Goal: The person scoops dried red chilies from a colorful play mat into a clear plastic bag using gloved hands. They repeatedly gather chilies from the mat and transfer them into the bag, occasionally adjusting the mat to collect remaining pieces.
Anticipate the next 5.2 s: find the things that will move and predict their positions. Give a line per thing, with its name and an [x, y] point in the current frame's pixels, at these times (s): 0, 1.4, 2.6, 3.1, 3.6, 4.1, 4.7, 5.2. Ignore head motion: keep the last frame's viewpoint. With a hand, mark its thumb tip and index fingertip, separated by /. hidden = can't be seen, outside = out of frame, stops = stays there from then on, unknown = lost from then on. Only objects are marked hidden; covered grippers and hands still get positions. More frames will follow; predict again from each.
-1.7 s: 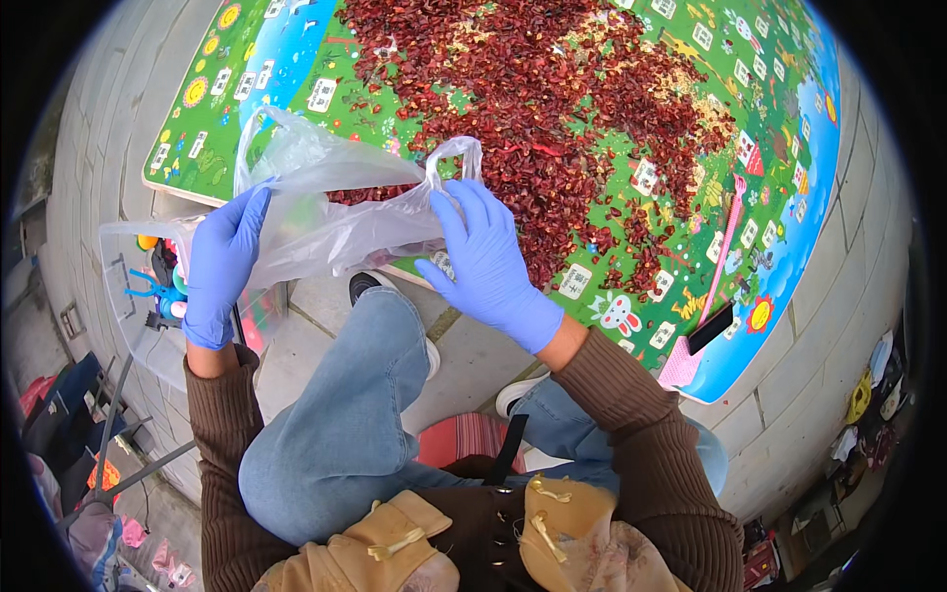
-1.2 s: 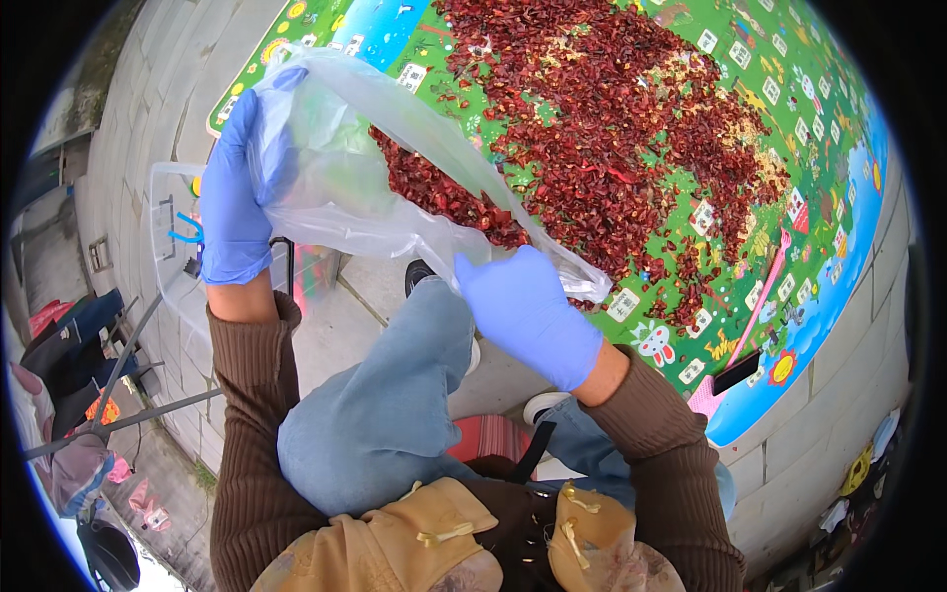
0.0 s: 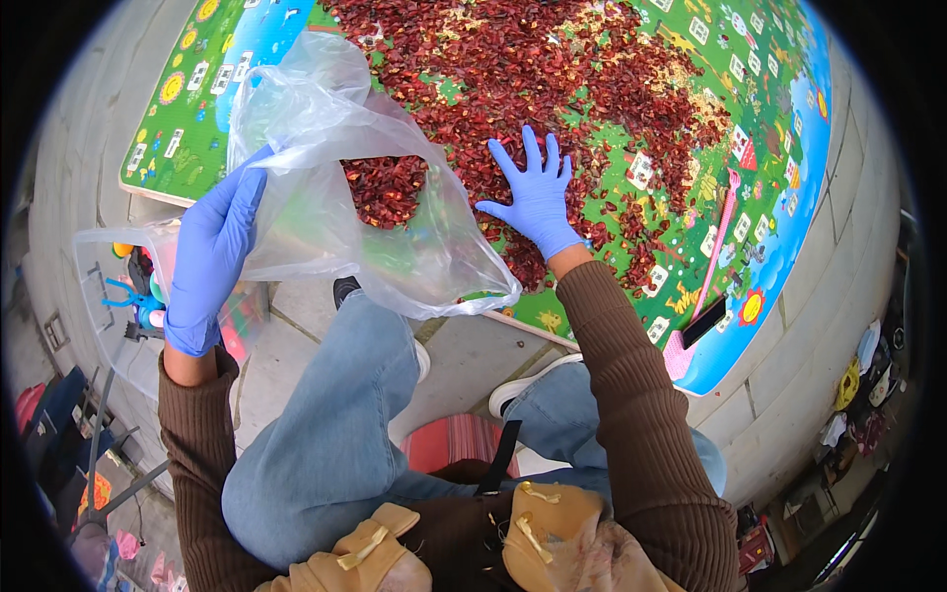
left hand: [257, 182]/[269, 159] [241, 193]/[250, 178] [253, 192]/[262, 173] [279, 183]/[287, 159] [271, 163]/[282, 139] [223, 172]/[234, 157] [216, 182]/[227, 166] [200, 197]/[209, 182]
right hand: [483, 202]/[497, 141] [615, 182]/[582, 153] [609, 182]/[579, 153] [595, 174]/[550, 154] [433, 211]/[415, 202] [565, 206]/[563, 194] [509, 222]/[499, 222] [535, 243]/[524, 245]

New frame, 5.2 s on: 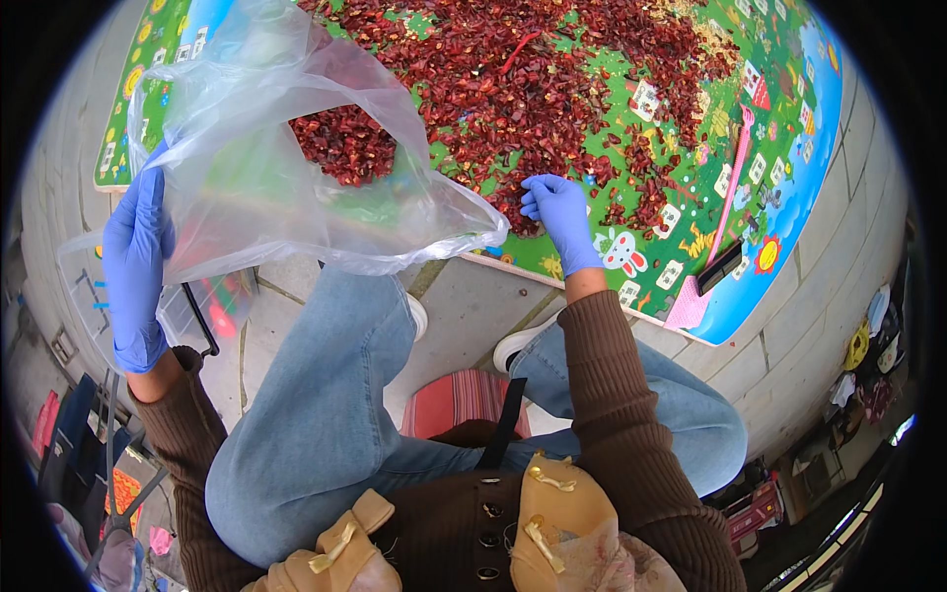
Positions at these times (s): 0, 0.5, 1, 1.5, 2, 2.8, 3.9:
clear plastic bag: [289, 155] [279, 159] [268, 166] [266, 167] [267, 164] [271, 155] [275, 150]
left hand: [151, 181]/[163, 164] [135, 192]/[146, 179] [112, 204]/[122, 191] [113, 203]/[119, 188] [114, 203]/[119, 189] [128, 200]/[136, 180] [145, 197]/[156, 187]
right hand: [531, 182]/[520, 185] [513, 178]/[502, 182] [526, 182]/[521, 184] [499, 179]/[499, 169] [496, 177]/[502, 170] [549, 156]/[557, 142] [694, 235]/[704, 236]

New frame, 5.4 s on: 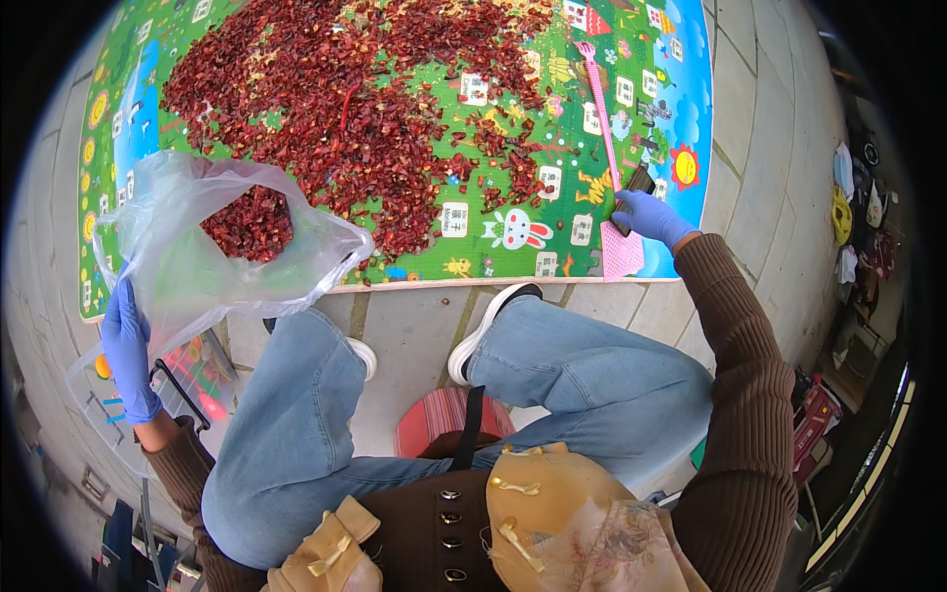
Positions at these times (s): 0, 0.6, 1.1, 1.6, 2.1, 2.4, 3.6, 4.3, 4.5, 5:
clear plastic bag: [210, 244] [208, 252] [215, 249] [215, 249] [217, 250] [214, 250] [212, 231] [202, 238] [213, 245] [229, 216]
colorful play mat: [355, 104] [355, 104] [355, 104] [355, 104] [355, 104] [355, 104] [352, 107] [332, 135] [324, 145] [345, 110]
left hand: [119, 289]/[126, 276] [121, 312]/[125, 296] [124, 315]/[129, 300] [126, 315]/[131, 301] [128, 314]/[132, 300] [123, 310]/[127, 299] [120, 245]/[118, 239] [118, 242]/[123, 241] [130, 243]/[141, 247] [142, 205]/[139, 202]
right hand: [614, 217]/[619, 199] [486, 160]/[519, 134] [505, 152]/[513, 142] [504, 143]/[509, 131] [481, 148]/[488, 144] [481, 152]/[487, 149] [487, 256]/[474, 251] [454, 263]/[446, 270] [431, 295]/[427, 297] [480, 255]/[503, 234]

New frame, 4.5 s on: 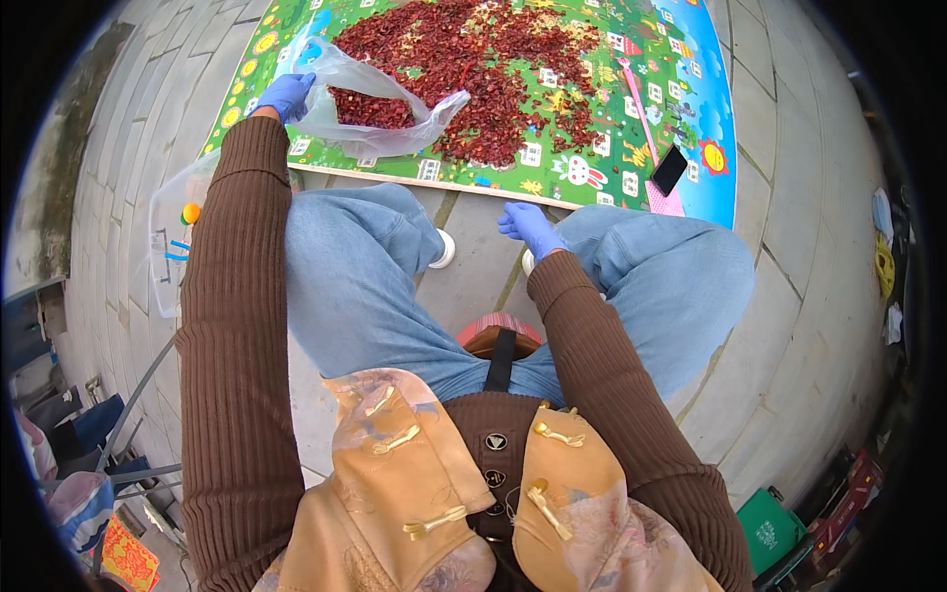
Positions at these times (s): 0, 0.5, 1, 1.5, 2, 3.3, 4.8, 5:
clear plastic bag: [363, 107] [377, 99] [385, 87] [382, 99] [383, 94] [376, 101] [353, 118] [358, 112]
left hand: [315, 72]/[311, 89] [331, 61]/[319, 70] [331, 58]/[331, 56] [329, 99]/[330, 96] [329, 97]/[330, 94] [314, 94]/[317, 97] [281, 112]/[284, 120] [285, 107]/[291, 115]
right hand: [506, 202]/[501, 212] [548, 190]/[567, 186] [585, 150]/[596, 133] [551, 152]/[559, 135] [562, 163]/[600, 148] [507, 91]/[511, 91] [491, 131]/[489, 121] [543, 141]/[544, 126]

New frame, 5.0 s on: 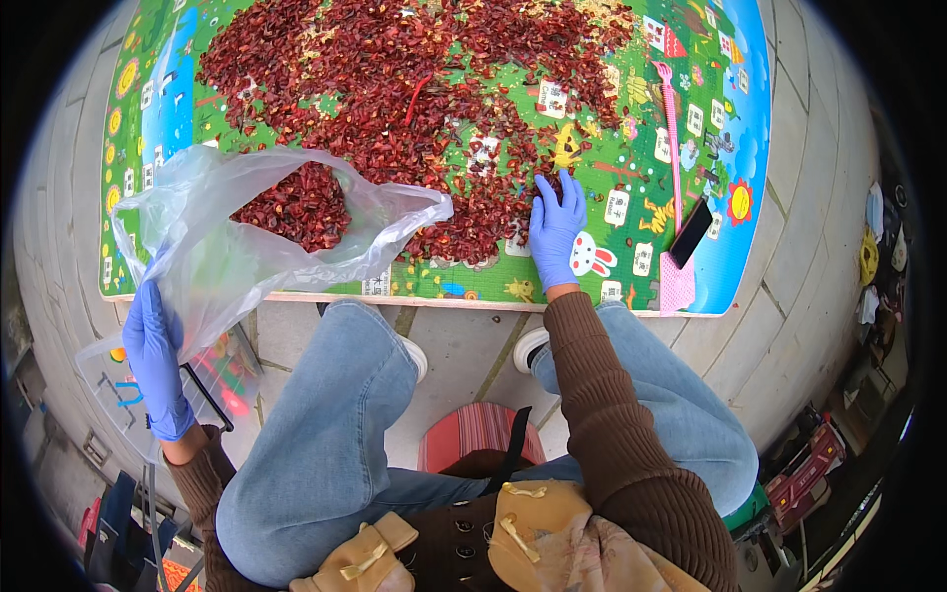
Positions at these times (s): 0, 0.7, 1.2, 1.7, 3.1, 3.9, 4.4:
right hand: [536, 199]/[539, 177] [447, 232]/[453, 189] [456, 176]/[451, 147] [463, 164]/[454, 146] [465, 358]/[467, 361] [451, 222]/[475, 176] [506, 156]/[508, 157]

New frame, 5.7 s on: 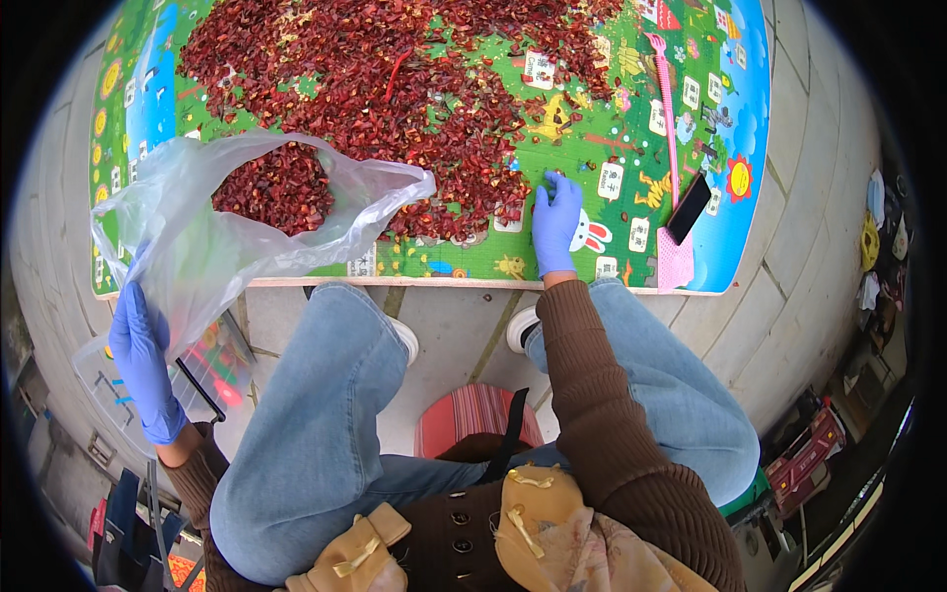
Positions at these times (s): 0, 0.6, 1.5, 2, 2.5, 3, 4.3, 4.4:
clear plastic bag: [237, 219] [237, 219] [232, 221] [237, 220] [238, 215] [239, 213] [212, 243] [212, 241]
handful of dried red chilies: hidden hidden hidden [503, 149] [546, 156] [532, 161] hidden hidden
left hand: [131, 295]/[140, 273] [128, 288]/[147, 279] [126, 286]/[139, 270] [129, 294]/[144, 282] [129, 294]/[146, 283] [130, 295]/[146, 284] [152, 284]/[161, 252] [153, 288]/[162, 255]
right hand: [538, 189]/[548, 176] [536, 169]/[542, 171] [453, 212]/[485, 161] [490, 137]/[497, 128] [567, 134]/[537, 125] [559, 137]/[516, 128] [449, 103]/[462, 72] [458, 107]/[481, 67]

